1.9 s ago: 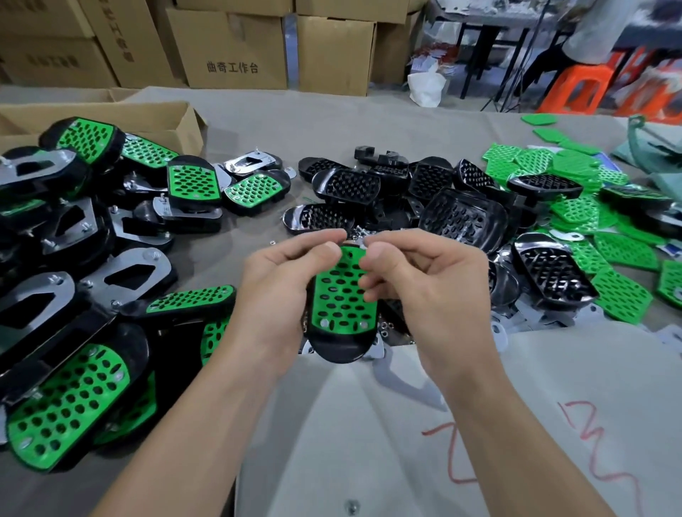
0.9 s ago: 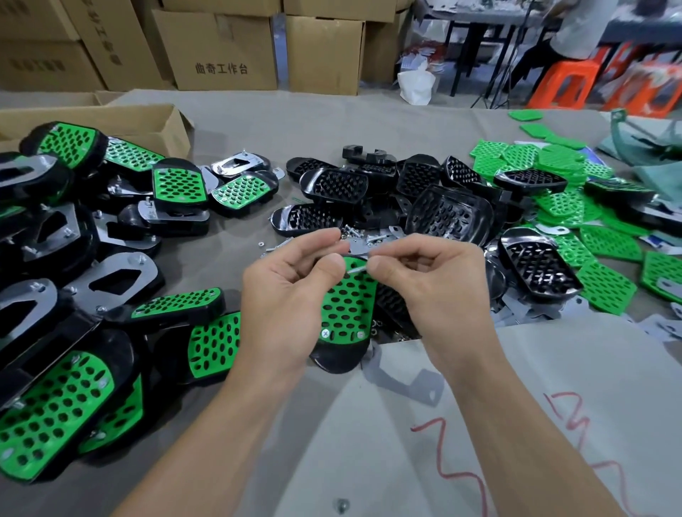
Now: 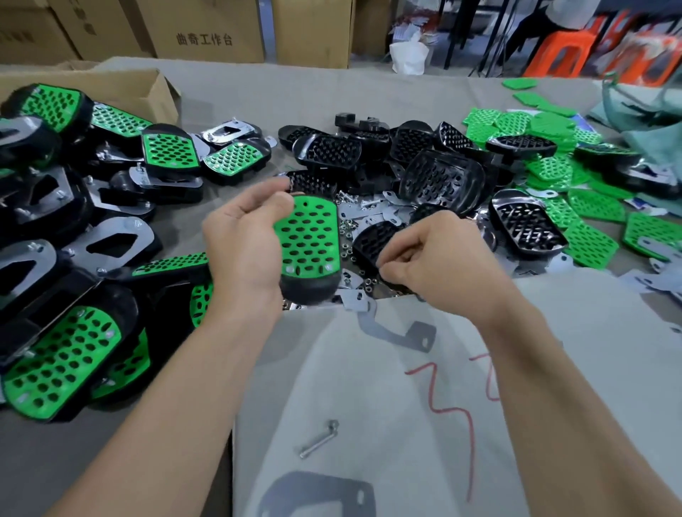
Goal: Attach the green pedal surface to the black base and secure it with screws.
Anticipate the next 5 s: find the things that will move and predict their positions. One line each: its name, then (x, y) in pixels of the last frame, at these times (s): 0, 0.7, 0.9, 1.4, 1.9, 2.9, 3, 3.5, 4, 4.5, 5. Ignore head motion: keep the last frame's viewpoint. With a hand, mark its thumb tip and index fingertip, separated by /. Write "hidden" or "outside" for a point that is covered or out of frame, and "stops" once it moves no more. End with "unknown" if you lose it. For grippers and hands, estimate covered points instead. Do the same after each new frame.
black pedal base with green perforated surface: (308, 247) (288, 237) (289, 259) (306, 297) (330, 305) (344, 310) (343, 309) (341, 308) (340, 308) (337, 307) (351, 313)
long silver screw: (317, 445) (317, 445) (325, 447) (347, 352) (368, 264) (367, 268) (371, 267) (366, 267) (360, 266) (356, 268) hidden
left hand: (292, 205)/(294, 187) (268, 197)/(273, 180) (270, 220)/(273, 200) (295, 253)/(301, 232) (339, 283)/(334, 237) (352, 282)/(353, 235) (348, 280)/(351, 232) (352, 279)/(350, 239) (348, 282)/(350, 243) (342, 279)/(349, 244) (352, 284)/(365, 246)
right hand: (387, 268)/(379, 271) (350, 463)/(328, 432) (346, 451)/(339, 440) (310, 413)/(303, 422) (378, 275)/(382, 267) (375, 283)/(378, 278) (382, 280)/(386, 272) (379, 273)/(364, 263) (378, 271)/(370, 255) (368, 276)/(345, 245) (364, 274)/(359, 260)

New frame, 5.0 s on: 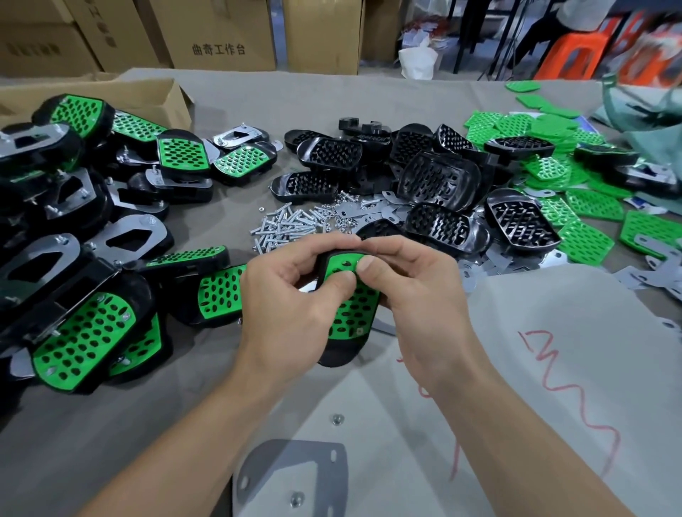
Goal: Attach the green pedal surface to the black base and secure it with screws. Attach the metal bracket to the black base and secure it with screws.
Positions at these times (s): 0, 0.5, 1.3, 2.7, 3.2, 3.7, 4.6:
black pedal base with green perforated surface: (347, 304) (385, 264) (397, 278) (495, 363) (493, 367) (503, 365) (465, 335)
L-shaped metal bracket: hidden hidden hidden hidden hidden (526, 234) (506, 295)
left hand: (347, 275)/(358, 239) (387, 284)/(383, 251) (386, 300)/(393, 251) (404, 273)/(401, 224) (426, 289)/(431, 222) (513, 410)/(533, 311) (477, 382)/(473, 263)
right hand: (359, 266)/(354, 253) (425, 252)/(422, 237) (439, 283)/(442, 251) (552, 320)/(530, 286) (512, 283)/(518, 279) (561, 242)/(562, 244) (546, 326)/(540, 273)

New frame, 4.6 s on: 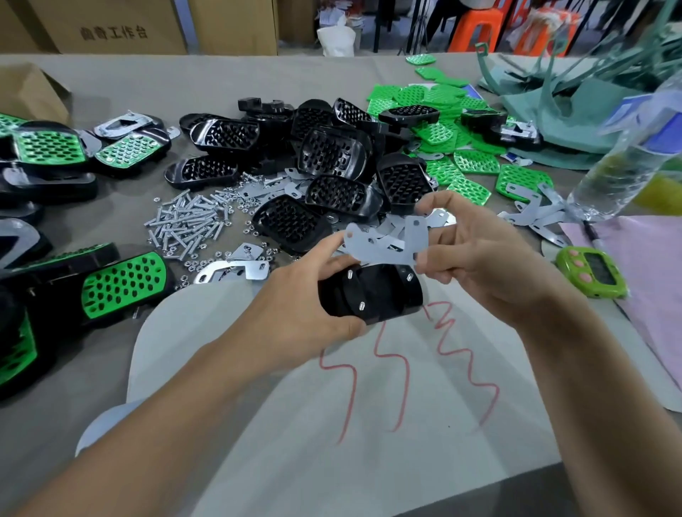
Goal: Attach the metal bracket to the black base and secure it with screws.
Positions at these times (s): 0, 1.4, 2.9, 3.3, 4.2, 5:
black pedal base with green perforated surface: (371, 293) (375, 295) (364, 301) stops
L-shaped metal bracket: (388, 247) (366, 263) (375, 267) (374, 283) stops
left hand: (368, 329)/(355, 222) (340, 296)/(350, 234) (344, 297)/(345, 210) (338, 289)/(344, 242) (343, 282)/(355, 258) (380, 316)/(372, 253)
right hand: (421, 269)/(415, 224) (389, 256)/(387, 251) (394, 290)/(388, 263) (391, 306)/(377, 276) (378, 315)/(373, 285) (382, 309)/(377, 280)

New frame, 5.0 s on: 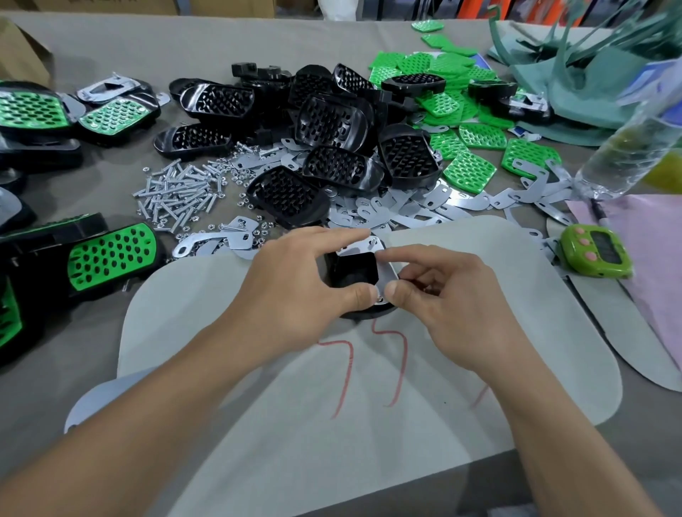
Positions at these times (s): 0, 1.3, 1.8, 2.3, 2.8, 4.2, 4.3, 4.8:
left hand: (379, 292)/(372, 227) (331, 244)/(310, 186) (320, 236)/(319, 189) (323, 248)/(312, 190) (336, 251)/(350, 212) (376, 291)/(365, 244) (372, 292)/(366, 241) (375, 303)/(349, 204)
right hand: (381, 285)/(376, 255) (392, 291)/(378, 265) (395, 292)/(370, 263) (389, 291)/(363, 269) (366, 259)/(385, 258) (383, 284)/(366, 236) (382, 283)/(364, 232) (373, 295)/(366, 237)

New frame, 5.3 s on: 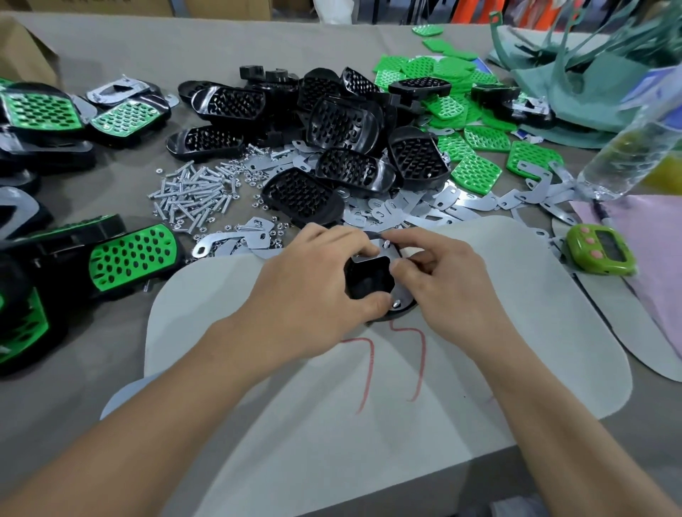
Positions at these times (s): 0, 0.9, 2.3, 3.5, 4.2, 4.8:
L-shaped metal bracket: (391, 259) (390, 250) (401, 262) stops
L-shaped metal bracket: hidden hidden hidden (390, 257) (367, 266) (372, 279)
left hand: (393, 294)/(378, 253) (402, 312)/(383, 252) (354, 253)/(391, 243) (330, 273)/(381, 264) (332, 274)/(385, 245) (364, 262)/(389, 240)
right hand: (395, 262)/(381, 235) (393, 254)/(383, 239) (407, 216)/(402, 221) (417, 292)/(411, 310) (410, 311)/(396, 322) (403, 321)/(392, 302)

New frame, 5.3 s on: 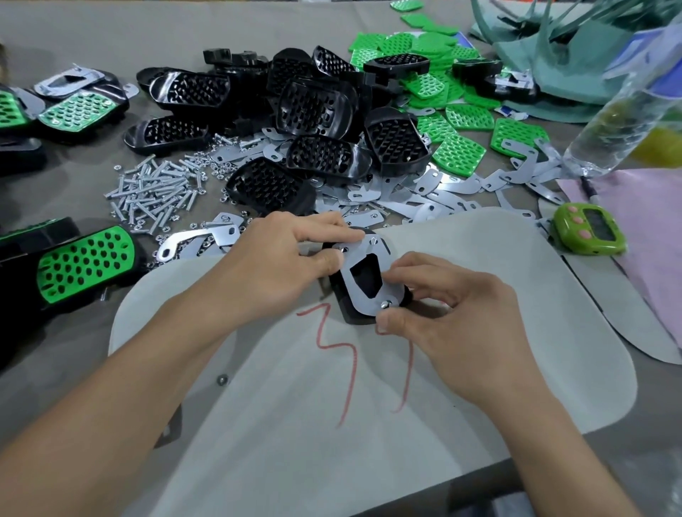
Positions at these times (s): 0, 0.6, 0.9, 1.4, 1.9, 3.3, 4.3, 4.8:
black pedal base with green perforated surface: (368, 279) (365, 276) (365, 276) (367, 277) (375, 293) stops
L-shaped metal bracket: (387, 261) (385, 259) (383, 257) (386, 262) (393, 280) stops
L-shaped metal bracket: (351, 275) (351, 271) (350, 271) (350, 275) (357, 289) stops
left hand: (341, 255)/(365, 231) (350, 268)/(364, 208) (349, 271)/(362, 240) (353, 268)/(364, 236) (360, 285)/(366, 250) (360, 287)/(364, 252) (365, 286)/(368, 247) (369, 287)/(369, 247)
right hand: (376, 322)/(379, 286) (382, 319)/(386, 287) (382, 312)/(384, 283) (384, 211)/(407, 194) (393, 211)/(407, 199) (350, 218)/(363, 204) (382, 249)/(385, 253) (374, 243)/(398, 254)

